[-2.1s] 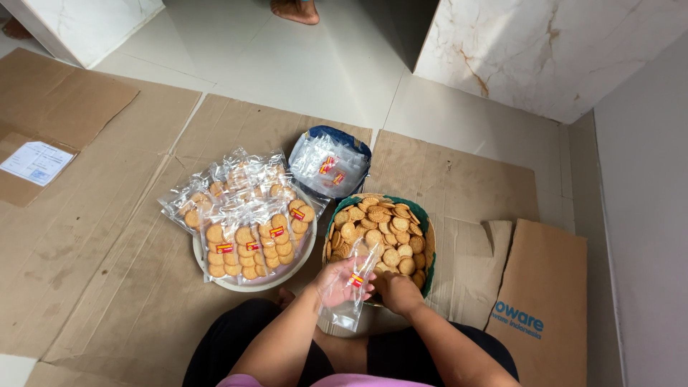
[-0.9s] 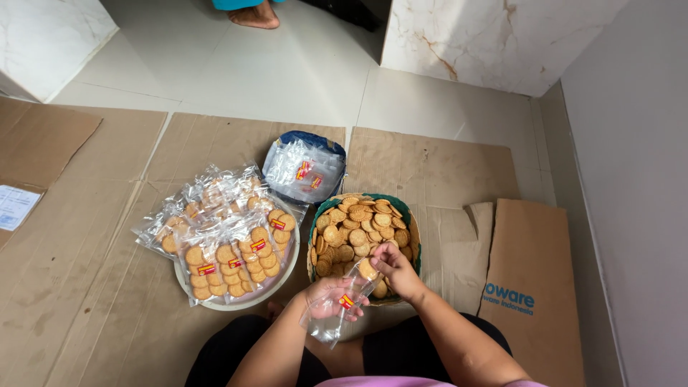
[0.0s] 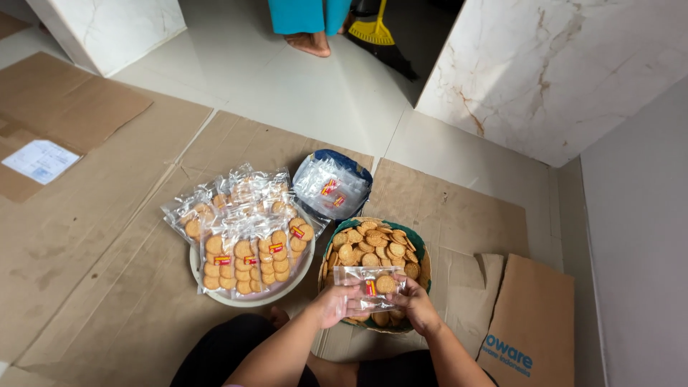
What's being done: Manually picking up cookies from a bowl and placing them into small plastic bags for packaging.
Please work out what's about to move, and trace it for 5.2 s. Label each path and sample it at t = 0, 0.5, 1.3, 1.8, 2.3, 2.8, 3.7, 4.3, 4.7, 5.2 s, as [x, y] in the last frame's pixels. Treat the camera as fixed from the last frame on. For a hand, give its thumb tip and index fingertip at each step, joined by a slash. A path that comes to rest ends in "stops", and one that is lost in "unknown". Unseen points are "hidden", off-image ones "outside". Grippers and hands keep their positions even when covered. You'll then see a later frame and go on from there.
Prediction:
clear plastic bag with red label: [368, 289] [371, 293] [365, 274] [363, 268] [356, 266] [354, 260] [363, 277] [363, 277] [365, 276] [361, 280]
round golden cookie: [386, 284] [372, 289] [357, 272] [357, 267] [348, 266] [347, 260] [359, 274] stops
round golden cookie: hidden hidden hidden hidden hidden [396, 290] [407, 271] [385, 278] [381, 276] [373, 287]
left hand: [358, 289]/[363, 281] [363, 297]/[366, 286] [353, 288]/[348, 278] [352, 282]/[349, 273] [346, 283]/[341, 273] [343, 274]/[338, 265] [349, 286]/[347, 273] stops
right hand: [389, 297]/[390, 277] [390, 299]/[384, 286] [388, 306]/[397, 291] [393, 311]/[389, 292] [393, 305]/[389, 298] [397, 296]/[399, 286] [409, 277]/[415, 263] [389, 286]/[398, 274] [392, 289]/[399, 274] [382, 296]/[382, 278]

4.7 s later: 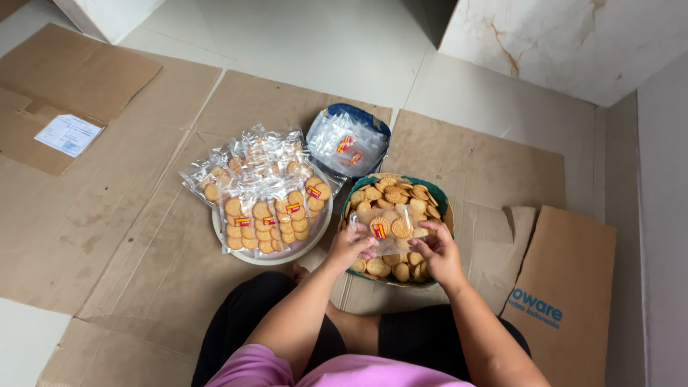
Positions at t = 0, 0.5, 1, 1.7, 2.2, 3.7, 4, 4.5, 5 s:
clear plastic bag with red label: [386, 229] [382, 233] [384, 238] stops
round golden cookie: [380, 227] [376, 230] [377, 233] [386, 234] [381, 243] [370, 243] [370, 243] [379, 237] [370, 235]
round golden cookie: [402, 228] [394, 239] [392, 249] [396, 244] [391, 253] [376, 251] [378, 252] [380, 249] [374, 248]
right hand: [414, 240]/[420, 225] [403, 248]/[403, 230] [391, 250]/[394, 240] [398, 247]/[402, 235] [397, 256]/[395, 245] [394, 258]/[381, 244] [394, 252]/[390, 247] [393, 246]/[393, 248] [394, 251]/[390, 242]

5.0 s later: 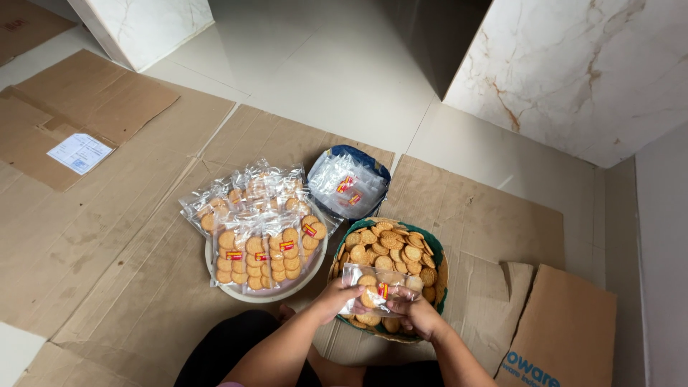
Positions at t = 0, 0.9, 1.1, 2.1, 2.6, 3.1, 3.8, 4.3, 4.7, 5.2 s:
clear plastic bag with red label: [380, 291] [376, 298] [374, 296] [377, 295] [372, 302] [376, 283] [370, 279] [381, 292] [379, 292] [375, 293]
round golden cookie: [368, 284] [358, 287] [358, 286] [357, 284] [355, 289] [350, 277] [349, 275] [357, 281] stops
round golden cookie: [371, 298] [358, 303] [357, 301] [360, 300] [354, 307] [353, 294] [352, 290] [356, 299] stops
left hand: [362, 290]/[366, 289] [363, 291]/[368, 287] [364, 289]/[368, 288] [367, 285]/[370, 278] [365, 290]/[368, 279] [365, 290]/[363, 269] [364, 287]/[359, 270] [370, 293]/[368, 279] [366, 290]/[365, 276] [361, 292]/[366, 287]
right hand: [391, 303]/[387, 293] [388, 319]/[374, 302] [382, 321]/[371, 294] [387, 320]/[377, 294] [386, 329]/[372, 306] [408, 284]/[409, 276] [391, 308]/[392, 283] [393, 292]/[402, 305] [383, 307]/[389, 311] [389, 315]/[401, 313]

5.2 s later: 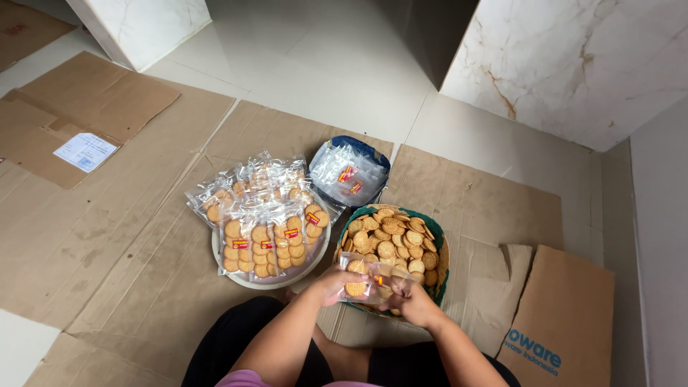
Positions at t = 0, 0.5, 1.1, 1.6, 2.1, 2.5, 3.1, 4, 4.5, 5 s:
clear plastic bag with red label: [377, 281] [379, 280] [382, 281] [384, 287] [391, 278] [390, 261] [353, 214] [386, 246] [376, 244] [387, 260]
round golden cookie: [357, 269] [357, 268] [361, 270] [362, 272] [364, 270] [359, 259] [329, 229] [357, 258] [347, 251] [357, 258]
round golden cookie: [355, 287] [356, 287] [361, 288] [362, 293] [365, 288] [364, 277] [338, 242] [365, 272] [354, 265] [359, 274]
round golden cookie: hidden hidden hidden hidden hidden hidden hidden hidden [445, 269] [464, 264]
left hand: [363, 279]/[368, 275] [365, 278]/[367, 277] [371, 279]/[372, 267] [373, 275]/[374, 274] [375, 281]/[375, 267] [372, 267]/[372, 255] [335, 229]/[335, 223] [363, 260]/[364, 246] [355, 253]/[357, 238] [362, 264]/[367, 247]
right hand: [391, 302]/[403, 298] [393, 302]/[405, 296] [396, 306]/[407, 298] [394, 309]/[408, 294] [408, 266]/[423, 287] [419, 245]/[427, 261] [413, 304]/[419, 298] [435, 307]/[430, 294] [449, 268]/[454, 260] [462, 268]/[477, 259]

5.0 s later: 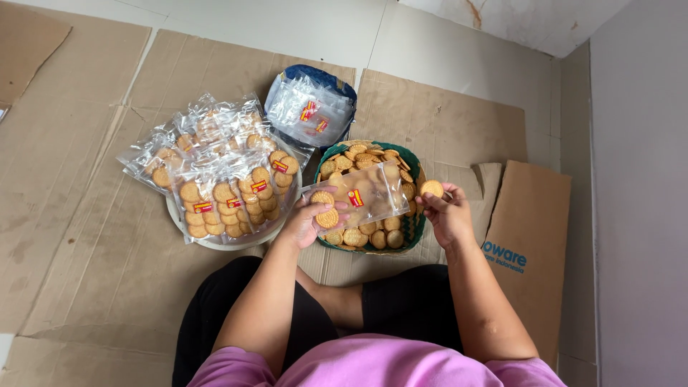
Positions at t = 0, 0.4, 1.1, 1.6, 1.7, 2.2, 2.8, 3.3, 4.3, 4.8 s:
clear plastic bag with red label: [355, 198] [359, 203] [357, 203] [356, 200] [357, 200] [356, 202] [357, 201] [355, 202] [360, 216] [361, 218]
round golden cookie: [431, 190] [414, 187] [397, 193] [389, 189] [388, 189] [376, 202] [366, 197] [361, 197] [360, 210] [357, 212]
left hand: [329, 206]/[332, 187] [333, 209]/[337, 191] [331, 209]/[335, 191] [331, 207]/[335, 189] [331, 207]/[335, 189] [331, 209]/[336, 189] [331, 209]/[335, 189] [331, 208]/[333, 185] [336, 217]/[342, 195] [336, 219]/[344, 202]
right hand: [430, 195]/[443, 184] [415, 186]/[431, 181] [406, 192]/[409, 186] [401, 201]/[407, 186] [395, 206]/[401, 189] [399, 204]/[403, 186] [396, 211]/[406, 183] [396, 210]/[403, 180] [389, 234]/[380, 218] [377, 245]/[371, 223]

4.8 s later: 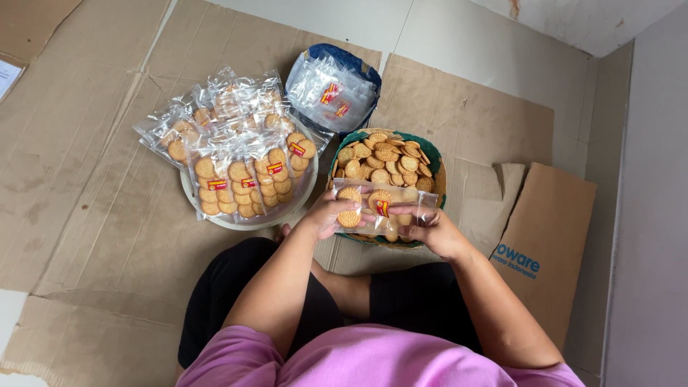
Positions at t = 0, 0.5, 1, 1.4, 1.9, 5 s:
clear plastic bag with red label: [384, 207] [384, 208] [386, 209] [386, 211] [384, 212] [375, 193]
round golden cookie: [348, 197] [350, 198] [352, 199] [352, 198] [349, 199] [340, 185]
round golden cookie: [381, 201] [385, 202] [376, 206] [371, 206] [369, 203] [357, 186]
left hand: [359, 206]/[368, 189] [363, 212]/[371, 189] [365, 214]/[374, 189] [366, 214]/[375, 190] [364, 213]/[368, 195] [358, 186]/[356, 180]
right hand: [398, 236]/[393, 213] [392, 220]/[399, 193] [382, 223]/[388, 209] [388, 215]/[389, 210] [397, 220]/[390, 211] unknown

